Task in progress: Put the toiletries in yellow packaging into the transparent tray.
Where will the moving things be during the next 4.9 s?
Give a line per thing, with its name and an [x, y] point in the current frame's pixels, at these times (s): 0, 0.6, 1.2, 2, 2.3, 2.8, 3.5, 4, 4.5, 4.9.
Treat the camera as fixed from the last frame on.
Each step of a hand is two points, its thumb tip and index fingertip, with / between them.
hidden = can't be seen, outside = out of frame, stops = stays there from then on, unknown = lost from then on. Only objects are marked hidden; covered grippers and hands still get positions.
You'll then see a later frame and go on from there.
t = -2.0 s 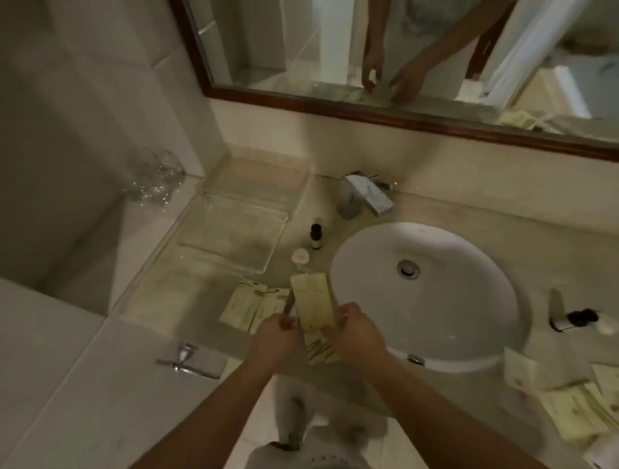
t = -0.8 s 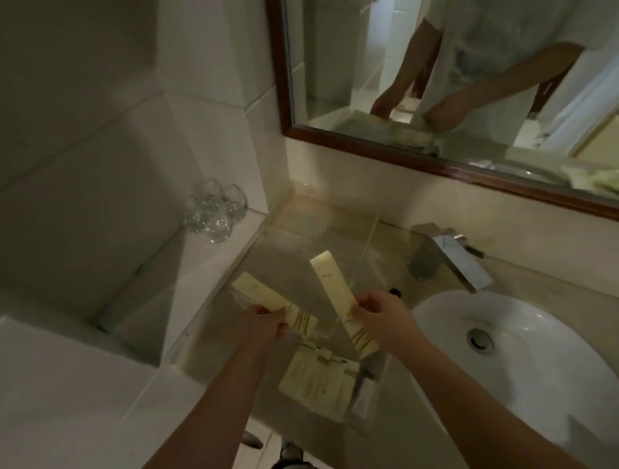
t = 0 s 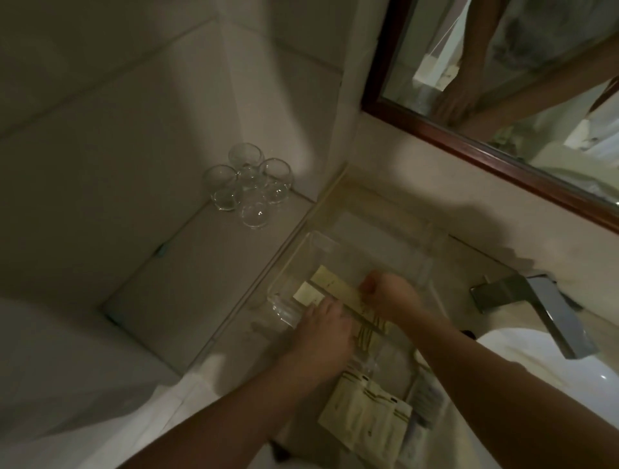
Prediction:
long yellow packet: [346, 295] [324, 293] [329, 293] [337, 299] stops
small yellow sachet: [347, 408] [347, 408] [347, 408] [353, 392] [346, 424] [322, 334] [333, 280] [330, 275] [329, 266] [329, 266]
small yellow sachet: [383, 428] [383, 428] [383, 428] [378, 421] [387, 439] [404, 356] [367, 295] [376, 299] [378, 296] [379, 290]
left hand: [352, 329]/[346, 319] [318, 336]/[320, 304] [316, 340]/[322, 307] [359, 416]/[342, 374] [341, 427]/[340, 415] [312, 329]/[316, 325] [312, 281]/[334, 273] [309, 297]/[329, 290] [324, 305]/[341, 286] [340, 325]/[350, 299]
right hand: [366, 294]/[364, 293] [337, 298]/[337, 287] [347, 296]/[344, 288] [383, 420]/[396, 380] [394, 427]/[400, 425] [418, 339]/[414, 338] [371, 305]/[368, 291] [364, 308]/[385, 289] [379, 303]/[380, 296] [392, 301]/[390, 292]

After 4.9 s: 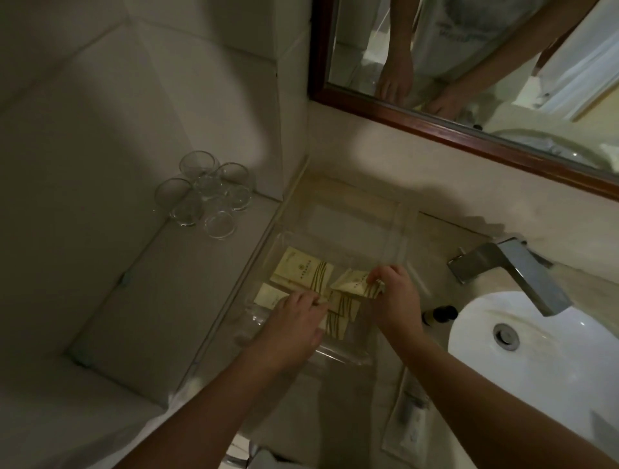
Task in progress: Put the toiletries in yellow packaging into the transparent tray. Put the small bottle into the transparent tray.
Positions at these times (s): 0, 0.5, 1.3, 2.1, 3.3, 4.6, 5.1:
small yellow sachet: [356, 282] [347, 282] [341, 279] stops
small black-capped bottle: [440, 315] [440, 315] [440, 315] [440, 315] [440, 315] [441, 313] [451, 290]
left hand: [323, 325]/[330, 296] [328, 322]/[326, 291] [322, 308]/[318, 278] [311, 327]/[304, 311] [329, 312]/[321, 282] [430, 350]/[431, 339] [421, 345]/[428, 330]
right hand: [371, 290]/[367, 282] [349, 307]/[353, 279] [350, 290]/[353, 276] [337, 317]/[331, 300] [351, 316]/[354, 283] [438, 322]/[439, 309] [438, 290]/[449, 285]

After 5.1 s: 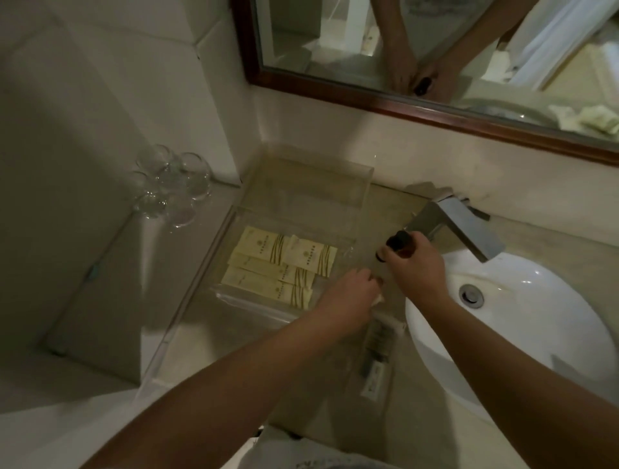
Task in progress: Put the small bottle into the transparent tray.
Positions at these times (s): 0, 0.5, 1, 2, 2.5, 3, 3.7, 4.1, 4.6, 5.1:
small black-capped bottle: [394, 247] [342, 249] [339, 250] [319, 247] [295, 259] [303, 267] [306, 267] [299, 261] stops
small round white soap: [377, 295] [313, 297] [322, 299] [321, 303] [321, 303] [321, 303] [321, 303] [321, 303] [321, 303] hidden
clear-wrapped toiletry kit: [376, 360] [376, 360] [376, 360] [376, 360] [376, 360] [376, 360] [376, 360] [376, 360] [372, 336] [284, 271]
left hand: [371, 301]/[378, 287] [316, 306]/[314, 280] [330, 308]/[317, 294] [305, 299]/[303, 283] [275, 283]/[271, 265] [271, 284]/[272, 267] [270, 282]/[271, 265] [315, 299]/[318, 280] [320, 355]/[319, 334] [269, 272]/[263, 266]
right hand: [383, 248]/[393, 243] [332, 249]/[339, 242] [331, 250]/[339, 243] [313, 248]/[316, 237] [292, 263]/[292, 251] [299, 265]/[300, 256] [304, 262]/[313, 247] [387, 305]/[399, 289] [371, 353]/[377, 346] [288, 296]/[291, 281]

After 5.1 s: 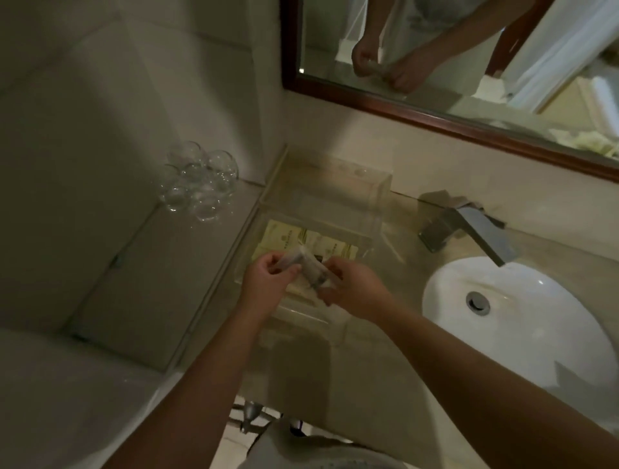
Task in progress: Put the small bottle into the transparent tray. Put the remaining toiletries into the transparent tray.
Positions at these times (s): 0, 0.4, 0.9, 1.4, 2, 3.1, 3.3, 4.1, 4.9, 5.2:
clear-wrapped toiletry kit: [308, 268] [286, 278] [299, 277] stops
small yellow sachet: outside outside outside outside outside outside outside outside [370, 388] [306, 321]
small yellow sachet: hidden hidden hidden outside outside outside outside outside [419, 352] [377, 294]
left hand: [300, 266]/[294, 259] [263, 261]/[256, 275] [290, 293]/[299, 272] [363, 324]/[367, 302] outside outside outside outside [368, 386]/[367, 377] [293, 320]/[297, 303]
right hand: [318, 290]/[320, 275] [306, 278]/[304, 265] [305, 279]/[314, 264] [402, 324]/[405, 306] outside outside outside outside [440, 369]/[446, 362] [389, 301]/[384, 290]

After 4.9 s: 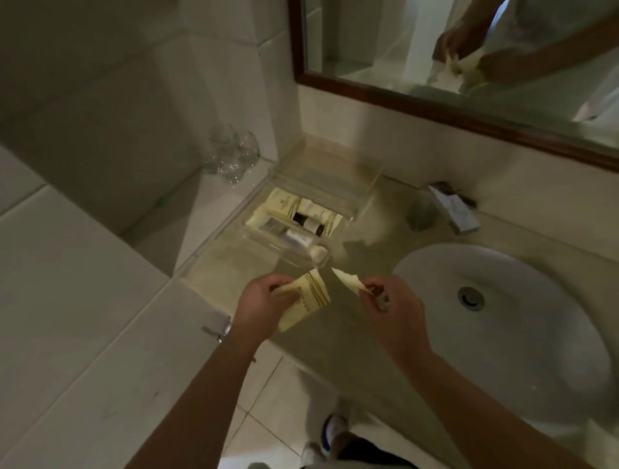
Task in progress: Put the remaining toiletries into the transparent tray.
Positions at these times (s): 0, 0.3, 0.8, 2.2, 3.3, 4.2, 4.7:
small yellow sachet: [303, 299] [270, 248] [276, 207] [269, 194] [288, 203] hidden hidden
small yellow sachet: [352, 282] [332, 240] [330, 219] [319, 214] stops
left hand: [298, 293]/[300, 287] [258, 241]/[264, 231] [266, 187]/[264, 182] [245, 206]/[259, 202] [280, 210]/[287, 199] [553, 411]/[568, 394] outside
right hand: [364, 295]/[367, 286] [337, 240]/[334, 231] [334, 215]/[330, 207] [273, 205]/[272, 200] [328, 236]/[328, 230] outside outside

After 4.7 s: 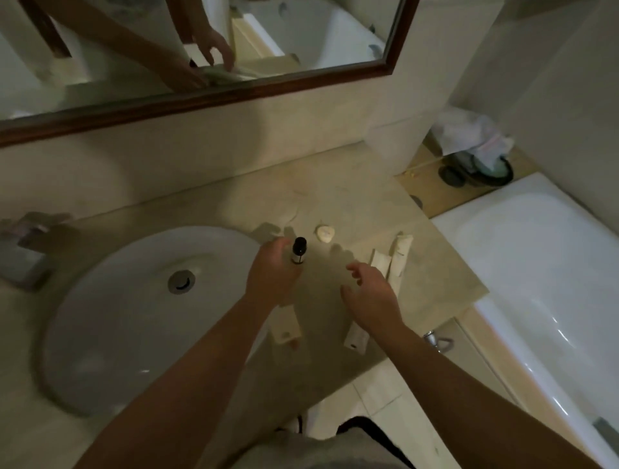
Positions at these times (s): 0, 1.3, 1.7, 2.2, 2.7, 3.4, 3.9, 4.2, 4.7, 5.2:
small black-capped bottle: [299, 250] outside outside outside outside outside outside outside outside outside
small round white soap: [325, 233] [12, 435] outside outside outside outside outside outside outside outside
left hand: [301, 265]/[293, 250] outside outside outside outside outside outside outside outside outside
right hand: [344, 285]/[348, 265] [14, 459]/outside outside outside outside outside outside outside outside outside

